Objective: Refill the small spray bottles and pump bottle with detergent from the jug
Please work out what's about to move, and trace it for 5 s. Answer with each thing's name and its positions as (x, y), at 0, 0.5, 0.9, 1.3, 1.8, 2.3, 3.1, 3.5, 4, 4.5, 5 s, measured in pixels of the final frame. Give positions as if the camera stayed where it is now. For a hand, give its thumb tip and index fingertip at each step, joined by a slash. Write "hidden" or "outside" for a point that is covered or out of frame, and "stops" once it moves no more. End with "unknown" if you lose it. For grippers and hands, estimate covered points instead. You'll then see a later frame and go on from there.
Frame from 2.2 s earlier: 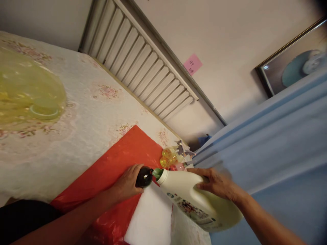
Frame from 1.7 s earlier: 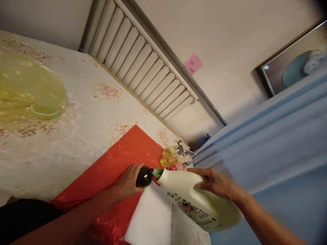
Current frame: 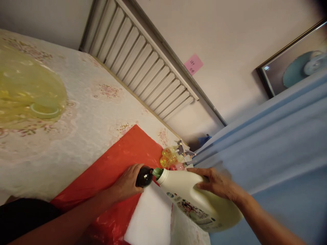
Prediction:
white detergent jug: (198, 199) (198, 198) (198, 198) (197, 198) (198, 199) (198, 199) (197, 198) (196, 203) (185, 184) (168, 148) (148, 145)
dark round pump bottle: (143, 176) (143, 176) (143, 177) (143, 177) (143, 176) (143, 176) (143, 177) (143, 177) (143, 177) (144, 177) (147, 189)
left hand: (142, 187)/(146, 166) (143, 187)/(147, 167) (141, 187)/(146, 167) (142, 186)/(146, 166) (141, 186)/(146, 166) (141, 186)/(145, 166) (142, 187)/(146, 166) (141, 187)/(146, 167) (141, 186)/(145, 166) (143, 181)/(146, 167) (139, 198)/(149, 173)
right hand: (198, 186)/(185, 171) (198, 186)/(185, 171) (197, 186)/(185, 170) (197, 186)/(185, 170) (198, 187)/(185, 171) (198, 186)/(184, 171) (198, 187)/(184, 171) (196, 190)/(185, 174) (195, 177)/(189, 167) (181, 150)/(180, 146) (164, 153)/(163, 148)

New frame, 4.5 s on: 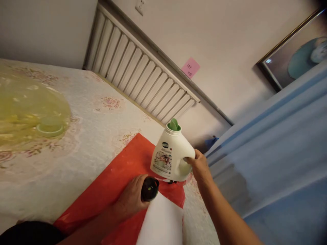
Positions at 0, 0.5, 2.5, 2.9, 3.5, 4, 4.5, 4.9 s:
white detergent jug: (172, 156) (151, 155) (140, 163) stops
dark round pump bottle: (149, 189) (153, 203) (137, 207) (136, 207) (139, 207) stops
black pump head with tube: (172, 182) (172, 182) (184, 183) (185, 188) (188, 196) (194, 228) (205, 238) (190, 215)
left hand: (148, 194)/(151, 178) (145, 213)/(154, 186) (137, 214)/(132, 190) (136, 214)/(131, 191) (140, 213)/(135, 189) (141, 213)/(136, 190) (142, 215)/(138, 191) (141, 217)/(138, 192)
right hand: (185, 157)/(184, 153) (167, 162)/(166, 156) (178, 187)/(178, 181) unknown

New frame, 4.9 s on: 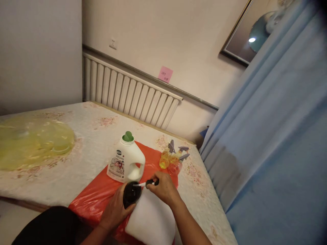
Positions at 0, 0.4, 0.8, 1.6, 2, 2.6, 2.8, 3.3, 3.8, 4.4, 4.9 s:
dark round pump bottle: (131, 194) (130, 195) (131, 194) (131, 194) (130, 194) (130, 195) (131, 194) (131, 195) (131, 193) (128, 192) (156, 176)
black pump head with tube: (150, 182) (135, 182) (140, 181) (138, 183) (137, 183) (137, 183) (137, 183) (136, 183) (135, 181) (130, 177) (158, 163)
left hand: (132, 201)/(128, 182) (132, 201)/(128, 183) (132, 201)/(128, 183) (131, 201)/(128, 183) (131, 201)/(128, 183) (131, 201)/(127, 183) (131, 201)/(127, 184) (132, 201)/(127, 183) (132, 199)/(128, 182) (131, 196)/(123, 180) (156, 182)/(151, 167)
right hand: (150, 185)/(151, 183) (133, 187)/(134, 182) (135, 192)/(137, 174) (130, 192)/(135, 181) (133, 191)/(134, 185) (133, 190)/(135, 186) (133, 190)/(135, 185) (134, 189)/(133, 184) (147, 194)/(146, 183) (159, 206)/(155, 203) (160, 205)/(156, 205)

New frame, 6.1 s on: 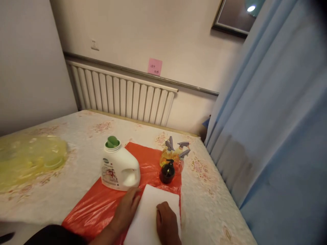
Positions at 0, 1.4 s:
left hand: (138, 195)/(142, 192) (87, 190)/(84, 199)

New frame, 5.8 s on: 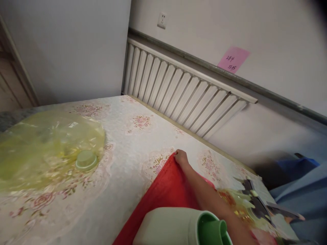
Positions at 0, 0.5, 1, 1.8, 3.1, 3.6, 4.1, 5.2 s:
white detergent jug: (176, 229) (176, 229) (176, 229) (176, 229) (175, 238) (190, 219) outside outside
red plastic sheet: (166, 197) outside stops
right hand: (172, 154)/(174, 152) (186, 157)/(185, 152) outside outside outside outside outside outside

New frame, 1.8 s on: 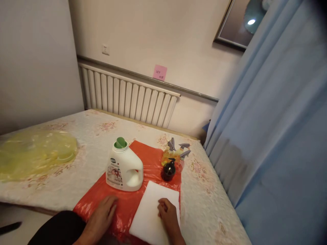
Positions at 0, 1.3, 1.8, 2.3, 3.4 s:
white detergent jug: (123, 168) (124, 169) (131, 160) (128, 169) (127, 172)
left hand: (115, 203)/(118, 200) (101, 187)/(103, 188) (101, 186)/(102, 189) (101, 187)/(102, 190) (103, 185)/(103, 185)
right hand: (158, 203)/(157, 202) (136, 173)/(137, 172) (142, 163)/(141, 164) (141, 171)/(141, 173) (159, 209)/(155, 203)

